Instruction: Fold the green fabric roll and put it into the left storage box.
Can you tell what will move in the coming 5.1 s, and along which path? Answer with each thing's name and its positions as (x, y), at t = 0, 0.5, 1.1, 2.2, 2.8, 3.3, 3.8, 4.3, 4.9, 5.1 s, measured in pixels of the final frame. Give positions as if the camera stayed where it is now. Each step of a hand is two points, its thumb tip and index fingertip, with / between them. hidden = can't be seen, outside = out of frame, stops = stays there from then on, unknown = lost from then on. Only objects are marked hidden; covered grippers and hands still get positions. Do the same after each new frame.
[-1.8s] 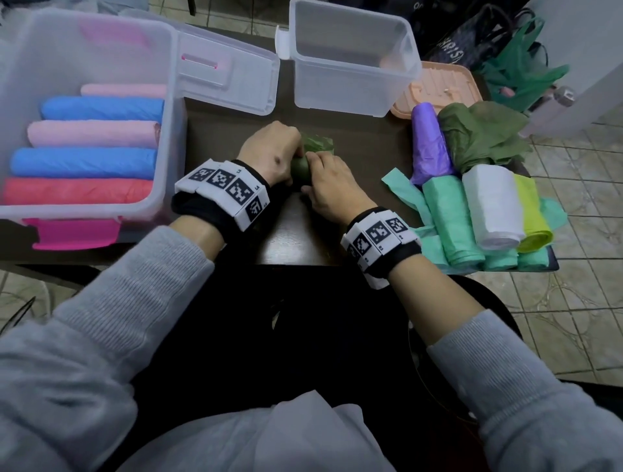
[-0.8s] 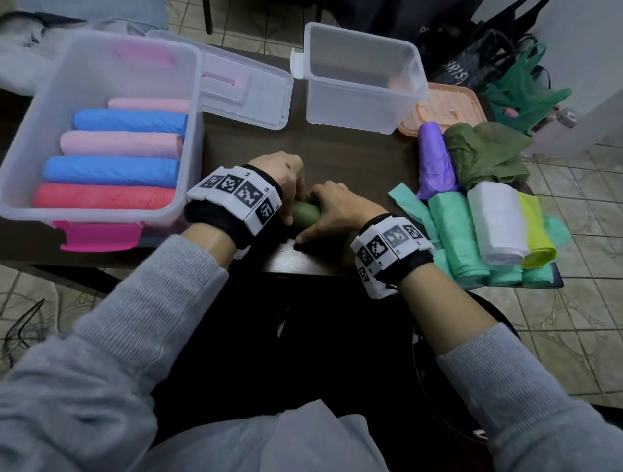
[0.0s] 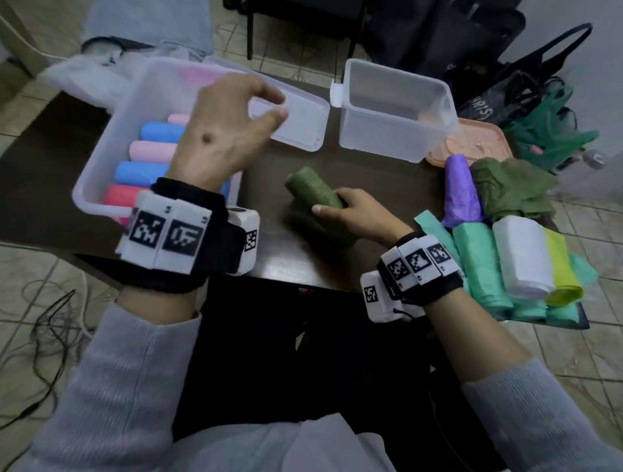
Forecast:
olive green fabric roll: (319, 202) (249, 104) (192, 73) (198, 117) stops
thick olive green fabric roll: (512, 189) (512, 189) (512, 189) (512, 189) (512, 189) (512, 189) (512, 189) (503, 177) (504, 181) (490, 167)
left hand: (274, 98)/(275, 85) (108, 138)/(120, 163) (102, 145)/(120, 171) (92, 145)/(114, 158) (99, 143)/(119, 153) (99, 142)/(88, 133) (376, 198)/(370, 175) (373, 238)/(358, 210) stops
right hand: (311, 204)/(321, 206) (232, 100)/(247, 108) (190, 91)/(206, 61) (230, 88)/(226, 50) (251, 107)/(253, 103) (243, 104)/(252, 104) (404, 142)/(402, 132) (487, 181)/(500, 180) (472, 189)/(487, 193) (477, 167)/(500, 174)

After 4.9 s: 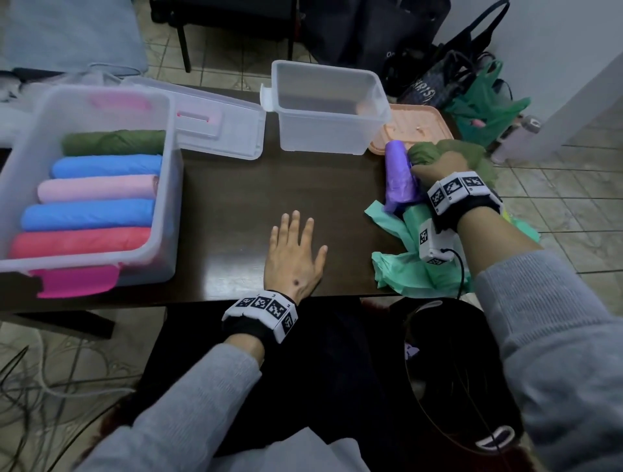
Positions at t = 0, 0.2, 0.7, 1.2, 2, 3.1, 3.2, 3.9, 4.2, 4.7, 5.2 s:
thick olive green fabric roll: (448, 159) (432, 147) (315, 182) (291, 207) (291, 232) (284, 238) (285, 239) (291, 225) (289, 220) (285, 205) (287, 219)
left hand: (324, 242)/(308, 213) (324, 242)/(309, 214) (282, 228)/(265, 204) (278, 187)/(264, 204) (276, 136)/(262, 129) (289, 219)/(292, 187) (289, 217)/(292, 186) (282, 248)/(285, 217) (283, 240)/(285, 214) (282, 216)/(278, 194) (279, 243)/(277, 213)
right hand: (413, 173)/(428, 174) (412, 151)/(436, 154) (314, 216)/(325, 187) (299, 246)/(289, 211) (292, 259)/(278, 227) (289, 264)/(280, 228) (289, 267)/(287, 233) (285, 231)/(288, 223) (289, 214)/(299, 206) (295, 238)/(290, 195) (292, 243)/(291, 206)

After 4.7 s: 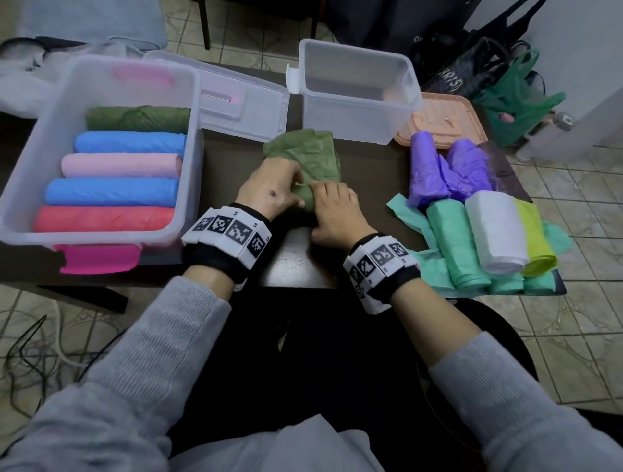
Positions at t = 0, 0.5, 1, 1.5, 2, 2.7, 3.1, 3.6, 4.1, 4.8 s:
thick olive green fabric roll: (305, 193) (305, 208) (312, 206) (306, 203) (304, 200) (299, 215) (308, 199) (116, 74) (112, 132) (101, 131)
left hand: (303, 205)/(300, 181) (298, 232)/(298, 201) (298, 218)/(305, 194) (296, 223)/(297, 196) (296, 199)/(293, 182) (294, 205)/(297, 193) (297, 182)/(300, 160) outside outside/(44, 195) outside/(39, 186)
right hand: (314, 227)/(312, 183) (312, 233)/(313, 195) (307, 224)/(308, 197) (308, 208)/(315, 188) (301, 221)/(307, 189) (286, 240)/(306, 206) (287, 206)/(298, 195) (115, 97)/(135, 65) (104, 131)/(116, 107) (95, 137)/(75, 87)

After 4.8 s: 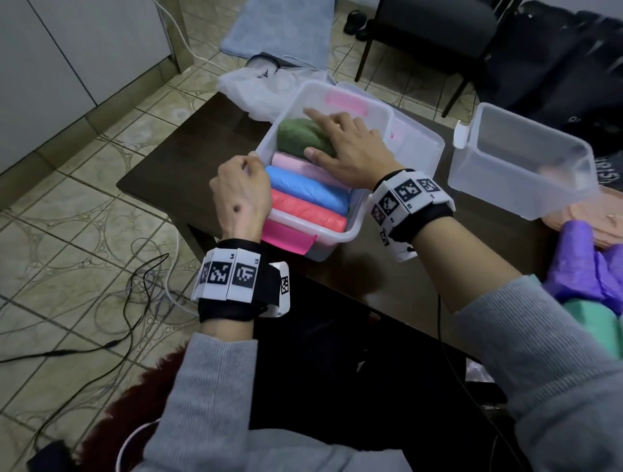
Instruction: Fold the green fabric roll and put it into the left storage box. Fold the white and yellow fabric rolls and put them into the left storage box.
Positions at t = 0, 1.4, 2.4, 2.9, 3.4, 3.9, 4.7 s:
thick olive green fabric roll: (311, 140) (324, 146) stops
white fabric roll: hidden outside (502, 267) (509, 278) (504, 258) (474, 259) (466, 286)
left hand: (248, 148)/(261, 168) (468, 294)/(452, 255) (424, 260)/(427, 232) (422, 226)/(422, 229) (422, 209)/(419, 241) (429, 222)/(410, 240) (440, 211)/(434, 206)
right hand: (307, 144)/(309, 105) outside (459, 268)/(470, 238) (477, 249)/(488, 236) (452, 243)/(462, 227) (450, 256)/(458, 236) (425, 293)/(426, 258)

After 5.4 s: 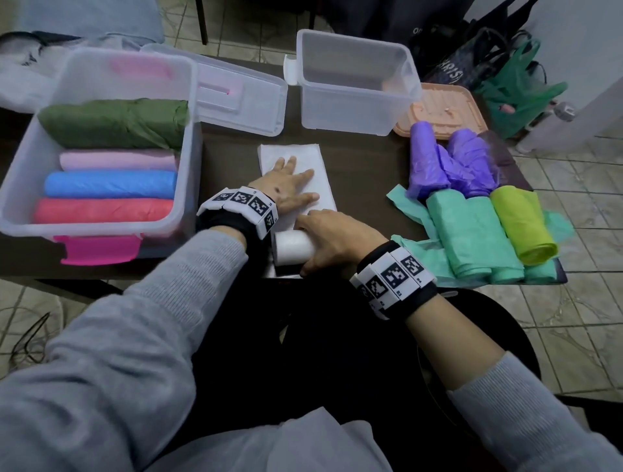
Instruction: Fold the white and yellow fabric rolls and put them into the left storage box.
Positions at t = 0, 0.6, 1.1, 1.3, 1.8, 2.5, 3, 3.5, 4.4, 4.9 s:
white fabric roll: (297, 243) (297, 244) (299, 232) (302, 229) (295, 220) (304, 221) (300, 207) (305, 200) (304, 197) (299, 198)
left hand: (315, 194)/(310, 168) (310, 196)/(309, 165) (295, 186)/(293, 186) (291, 219)/(294, 211) (282, 205)/(288, 200) (298, 219)/(301, 208) (292, 192)/(294, 187) (291, 210)/(295, 185) (297, 189)/(292, 181) (295, 192)/(293, 182)
right hand: (301, 271)/(300, 235) (296, 273)/(300, 237) (295, 253)/(298, 214) (292, 237)/(301, 219) (312, 233)/(301, 203) (313, 221)/(299, 208) (316, 228)/(308, 197) (307, 212)/(309, 194) (306, 209)/(307, 188) (281, 223)/(300, 187)

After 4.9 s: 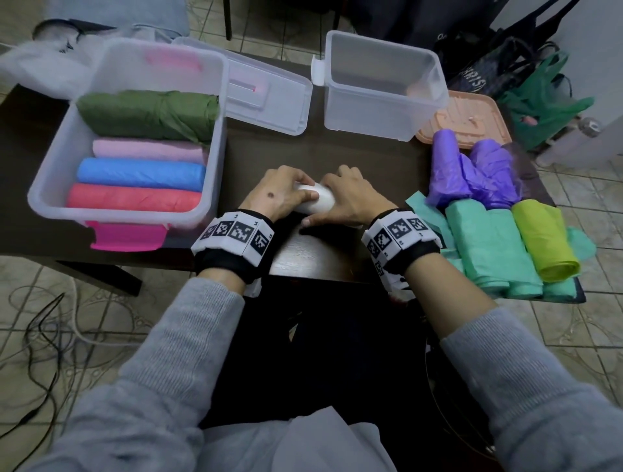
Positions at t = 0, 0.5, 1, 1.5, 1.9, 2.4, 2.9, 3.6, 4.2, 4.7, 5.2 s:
white fabric roll: (316, 199) (321, 202) (267, 129) (132, 132) (128, 140) (125, 138) (144, 140) stops
yellow fabric roll: (545, 239) (545, 239) (545, 239) (545, 239) (545, 239) (545, 239) (545, 239) (541, 220) (540, 169) (331, 203) (338, 200)
left hand: (316, 192)/(314, 183) (323, 184)/(316, 173) (143, 36)/(141, 9) (32, 122)/(69, 172) (54, 121)/(65, 133) (58, 133)/(38, 124) (344, 147)/(332, 125) (357, 224)/(335, 193) (356, 223)/(335, 193) (288, 198)/(281, 172) (297, 187)/(306, 195)
right hand: (300, 222)/(320, 188) (312, 208)/(326, 195) (257, 114)/(265, 130) (112, 138)/(122, 104) (110, 137)/(84, 99) (106, 132)/(85, 85) (391, 128)/(396, 101) (521, 231)/(553, 227) (521, 179)/(556, 169) (345, 214)/(331, 183) (360, 187)/(357, 174)

